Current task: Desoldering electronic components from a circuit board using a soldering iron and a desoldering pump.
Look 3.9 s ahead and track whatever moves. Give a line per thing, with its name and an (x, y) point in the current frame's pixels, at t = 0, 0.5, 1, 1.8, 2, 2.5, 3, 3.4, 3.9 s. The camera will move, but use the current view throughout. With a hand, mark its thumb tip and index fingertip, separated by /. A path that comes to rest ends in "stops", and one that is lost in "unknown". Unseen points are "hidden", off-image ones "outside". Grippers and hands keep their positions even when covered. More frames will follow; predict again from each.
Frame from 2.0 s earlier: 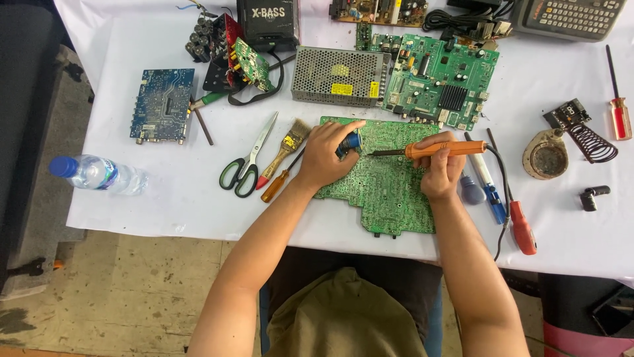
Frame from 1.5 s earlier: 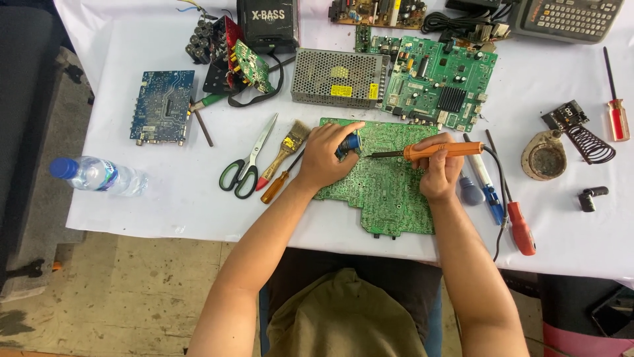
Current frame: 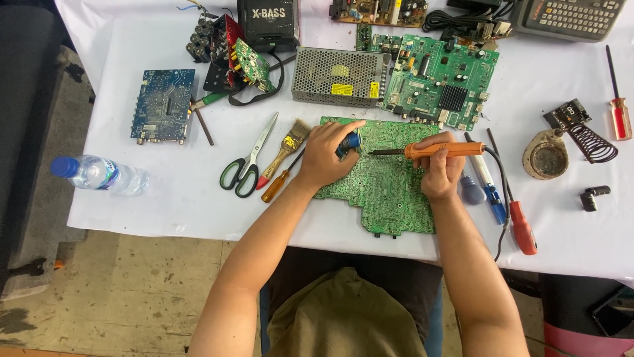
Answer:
orange soldering iron: (432, 151) (432, 151) (433, 151) (433, 151) (433, 150) (437, 147) (444, 145) (470, 149) (574, 216)
blue solder wire spool: (351, 141) (350, 141) (350, 140) (350, 141) (351, 140) (349, 142) (350, 145) (332, 134) (276, 112)
left hand: (351, 152)/(363, 125) (351, 152)/(363, 124) (350, 152)/(363, 125) (350, 152)/(363, 125) (351, 153)/(363, 125) (353, 154)/(363, 127) (355, 156)/(367, 126) (348, 143)/(341, 115) (289, 113)/(279, 95)
right hand: (447, 150)/(418, 147) (447, 150)/(419, 148) (447, 151)/(419, 148) (448, 150)/(419, 147) (447, 150)/(419, 147) (455, 149)/(425, 142) (461, 145)/(433, 136) (497, 154)/(463, 141) (609, 234)/(571, 207)

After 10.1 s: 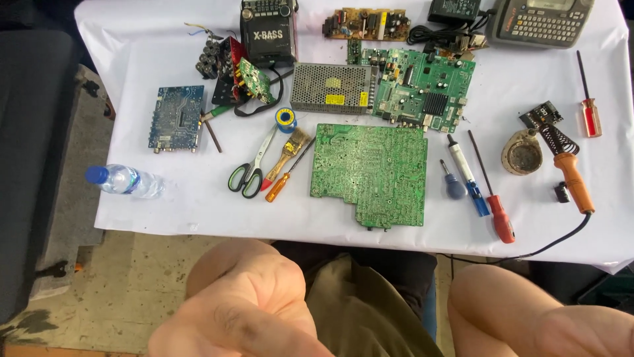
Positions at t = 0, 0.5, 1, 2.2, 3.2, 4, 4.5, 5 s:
large green and brown circuit board: (371, 174) (371, 174) (371, 174) (378, 174) (385, 142) (374, 187) (371, 185) (368, 180)
right hand: (599, 307)/(576, 290) (611, 334)/(583, 308) (586, 348)/(557, 312) (416, 174)/(422, 159) (459, 194)/(532, 165) (432, 212)/(442, 189) (426, 213)/(416, 189) (460, 243)/(452, 225)

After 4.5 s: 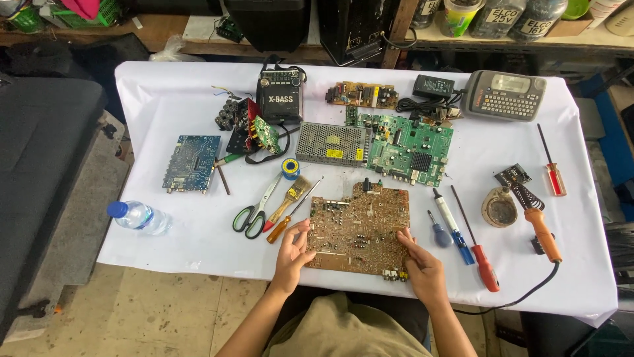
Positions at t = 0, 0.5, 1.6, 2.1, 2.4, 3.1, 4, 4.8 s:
orange-handled screwdriver: (288, 218) (288, 218) (288, 218) (288, 218) (288, 218) (283, 203) (313, 189) (322, 188)
stubby blue screwdriver: (440, 233) (440, 233) (440, 233) (440, 233) (440, 233) (413, 216) (378, 205) (377, 203)
left hand: (312, 251)/(309, 231) (278, 274)/(279, 261) (327, 153)/(311, 162) (290, 232)/(289, 221) (284, 231)/(282, 216) (284, 227)/(278, 219) (314, 198)/(313, 196) (331, 197)/(326, 193)
right hand: (409, 260)/(399, 237) (439, 289)/(431, 271) (406, 164)/(411, 173) (416, 224)/(430, 211) (423, 228)/(430, 216) (416, 218)/(425, 206) (371, 208)/(378, 199) (370, 206)/(377, 198)

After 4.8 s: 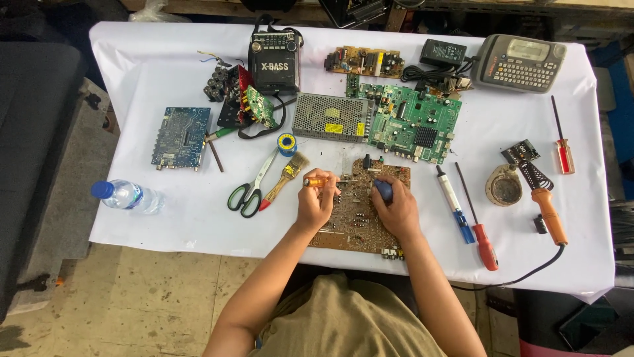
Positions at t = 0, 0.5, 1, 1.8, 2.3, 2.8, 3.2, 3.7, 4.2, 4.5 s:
orange-handled screwdriver: (325, 182) (332, 171) (319, 164) (323, 163) (330, 171) stops
stubby blue screwdriver: (382, 189) (382, 190) (383, 188) (398, 168) (395, 167) (392, 169) (390, 171) (384, 175) stops
left hand: (333, 180)/(327, 177) (339, 162)/(336, 159) (327, 153)/(329, 152) (325, 150)/(326, 148) (337, 160)/(336, 154) (337, 163)/(336, 154) (340, 165)/(339, 154) stops
right hand: (373, 189)/(380, 180) (372, 190)/(380, 180) (373, 189)/(379, 177) (387, 166)/(386, 163) (385, 168)/(383, 166) (385, 168)/(383, 166) (379, 171)/(379, 167) (375, 176)/(375, 169) stops

